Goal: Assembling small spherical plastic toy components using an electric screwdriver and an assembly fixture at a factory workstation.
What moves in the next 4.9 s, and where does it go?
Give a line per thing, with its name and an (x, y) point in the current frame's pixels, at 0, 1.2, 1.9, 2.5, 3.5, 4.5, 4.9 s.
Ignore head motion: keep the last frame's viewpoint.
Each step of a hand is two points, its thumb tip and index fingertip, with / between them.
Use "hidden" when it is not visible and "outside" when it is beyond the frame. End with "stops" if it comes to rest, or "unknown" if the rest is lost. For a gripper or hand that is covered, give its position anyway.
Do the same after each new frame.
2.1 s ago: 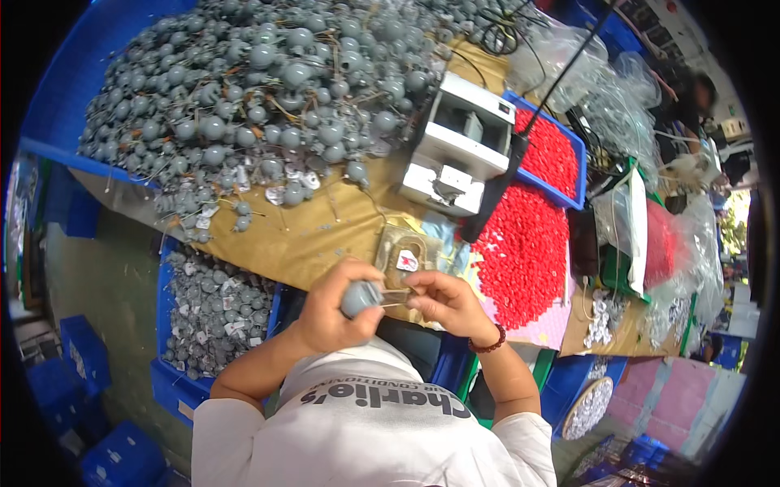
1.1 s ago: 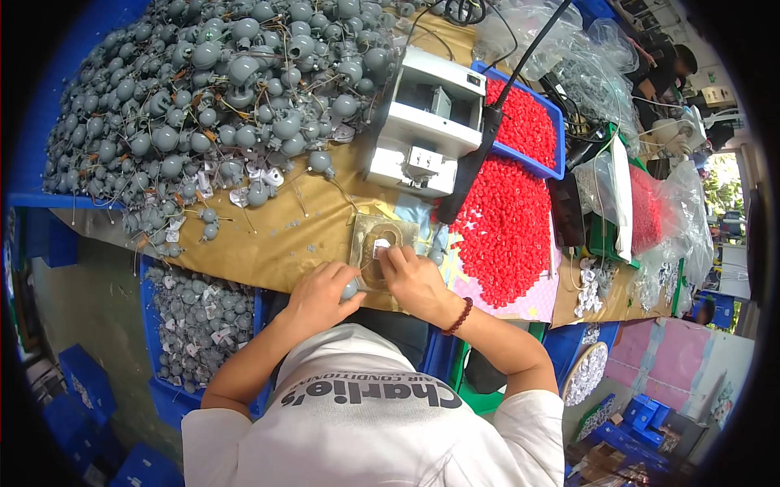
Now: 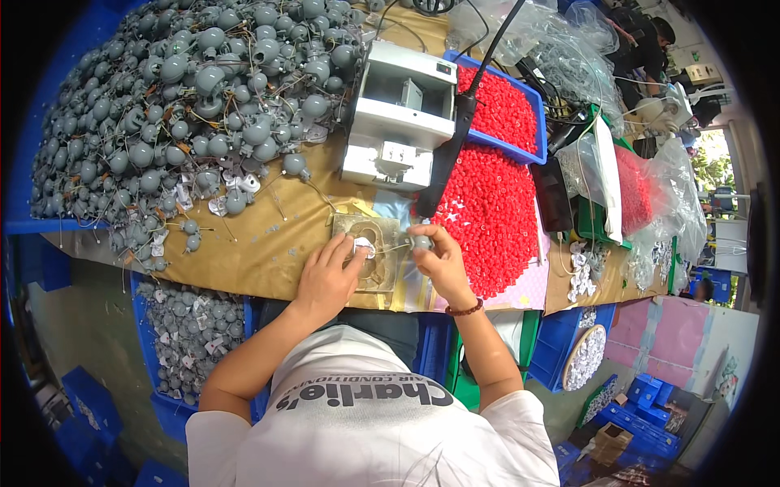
black electric screwdriver: (448, 153) (448, 153) (519, 153) (440, 128) (441, 152) (434, 199) (439, 248)
gray ball toy with strings: (419, 245) (371, 242) stops
left hand: (351, 273)/(363, 252) (362, 262)/(367, 235) stops
right hand: (413, 255)/(410, 236) (380, 238)/(397, 200) (455, 142)/(498, 108) (387, 146)/(415, 101) (387, 164)/(408, 128) (381, 212)/(404, 166) (377, 251)/(384, 227)

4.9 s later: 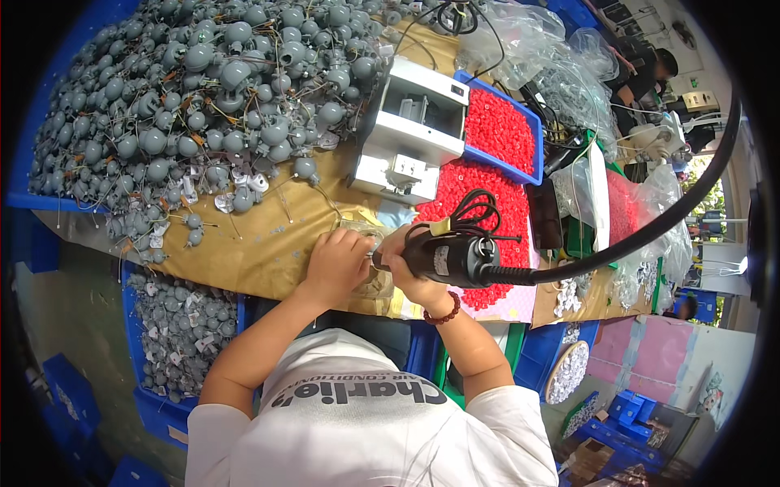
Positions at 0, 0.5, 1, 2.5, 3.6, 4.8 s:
black electric screwdriver: (441, 258) (445, 244) (435, 202) (453, 171) stops
left hand: (362, 263)/(371, 245) (363, 262)/(367, 241) (364, 268)/(368, 246) (361, 266)/(366, 246) (196, 407)/(189, 407) (300, 241)/(298, 230)
right hand: (381, 258)/(391, 235) (394, 246)/(396, 241) (395, 193)/(429, 166) (380, 238)/(381, 233) (446, 243)/(444, 238) (440, 258)/(440, 253)

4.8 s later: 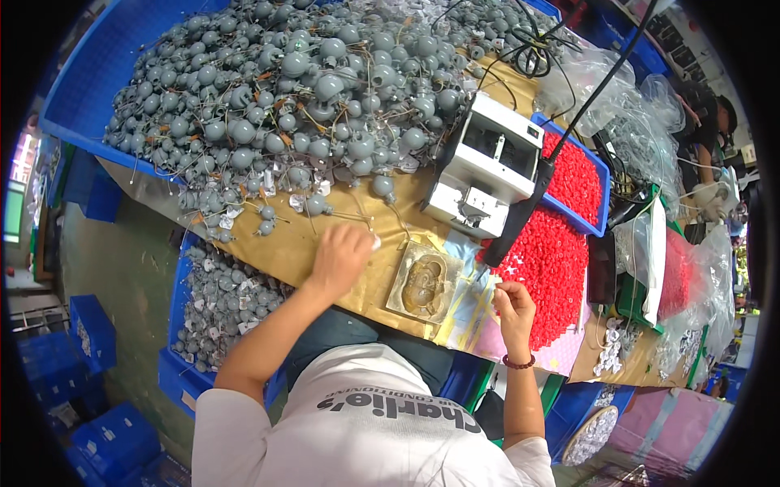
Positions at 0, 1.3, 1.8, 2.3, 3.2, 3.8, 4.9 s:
gray ball toy with strings: hidden hidden hidden outside outside (328, 15) (391, 309)
small white plastic toy piece: (374, 242) (424, 276) stops
left hand: (366, 254)/(367, 242) (345, 67)/(349, 60) (364, 57)/(366, 52) outside outside outside (399, 313)/(400, 301)
right hand: (496, 295)/(497, 291) (424, 292)/(428, 282) (464, 290)/(474, 274) (473, 279)/(480, 266) (459, 279)/(463, 270) (456, 282)/(457, 276) (431, 298)/(430, 286)

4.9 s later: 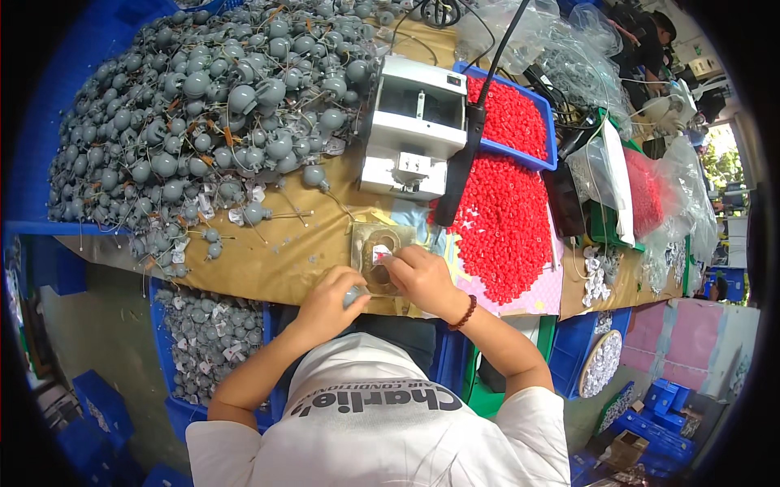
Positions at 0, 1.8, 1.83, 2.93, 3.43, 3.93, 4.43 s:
black electric screwdriver: (461, 164) (461, 164) (461, 164) (534, 167) (448, 128) (446, 213) (450, 251)
gray ball toy with strings: (355, 296) (390, 249) stops
left hand: (364, 298)/(361, 285) (368, 280)/(378, 262) (368, 280)/(377, 262) (379, 264)/(383, 244) stops
right hand: (392, 274)/(386, 262) (393, 261)/(391, 234) (392, 261)/(391, 234) (462, 158)/(508, 121) (401, 150)/(418, 125) (393, 231)/(415, 190) (392, 254)/(394, 243)

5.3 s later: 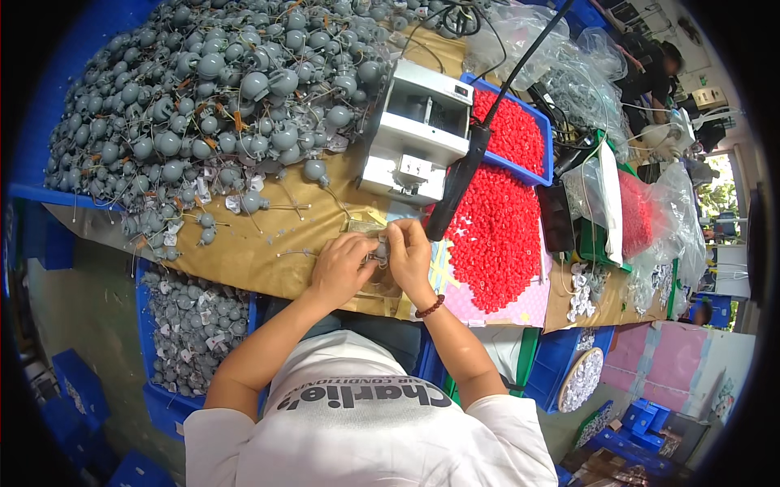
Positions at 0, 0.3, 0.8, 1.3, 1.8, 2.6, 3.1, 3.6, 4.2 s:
gray ball toy with strings: (379, 252) (377, 250) (213, 363) hidden hidden hidden hidden hidden hidden
gray ball toy with strings: hidden hidden hidden hidden hidden hidden hidden outside (192, 11)
small white plastic toy piece: hidden hidden hidden hidden (247, 236) (373, 253) stops
left hand: (372, 265)/(372, 244) (370, 264)/(371, 242) (213, 372)/(206, 359) (203, 322)/(199, 312) (240, 248)/(240, 240) (362, 254)/(366, 238) (284, 95)/(286, 73) (221, 17)/outside (189, 26)/outside
right hand: (389, 227)/(389, 228) (391, 216)/(388, 219) (446, 240)/(448, 240) (456, 241)/(455, 234) (464, 240)/(463, 234) (384, 263)/(386, 256) (377, 272)/(375, 259) (411, 243)/(413, 228) (413, 238)/(411, 228)

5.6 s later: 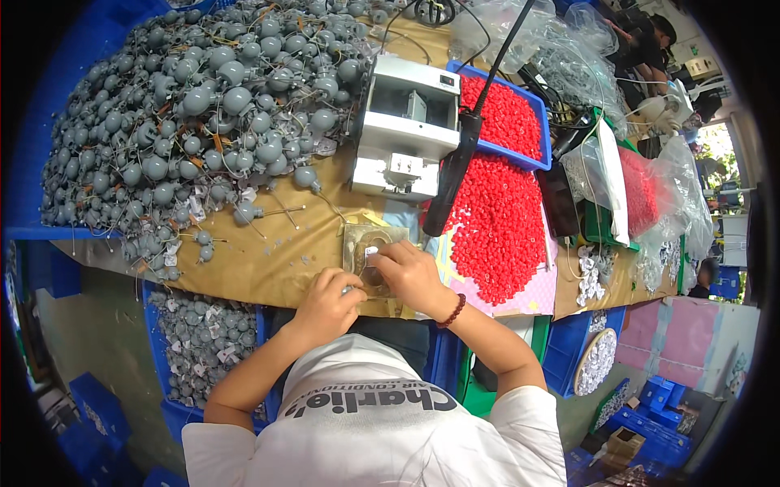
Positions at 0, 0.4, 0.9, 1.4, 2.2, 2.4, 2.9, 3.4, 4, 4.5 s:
black electric screwdriver: (453, 172) (453, 172) (453, 172) (453, 172) (453, 172) (453, 172) (463, 168) (477, 118) (434, 207) (436, 269)
gray ball toy with strings: (350, 292) (353, 289) (333, 262) (336, 262) (379, 247) (382, 246) (381, 258) (382, 257) (379, 259) (373, 258)
left hand: (350, 306)/(358, 299) (351, 305)/(360, 298) (361, 288)/(372, 260) (359, 283)/(370, 261) (360, 280)/(369, 260) (371, 271)/(378, 246) (371, 265)/(376, 245) (374, 266)/(377, 245) (374, 265)/(374, 247) (368, 264)/(378, 240)
right hand: (382, 273)/(374, 261) (382, 280)/(375, 262) (420, 269)/(415, 249) (414, 255)/(423, 244) (383, 257)/(382, 233) (385, 255)/(385, 230) (445, 171)/(464, 157) (423, 124)/(447, 95) (384, 225)/(404, 183) (381, 270)/(383, 249)

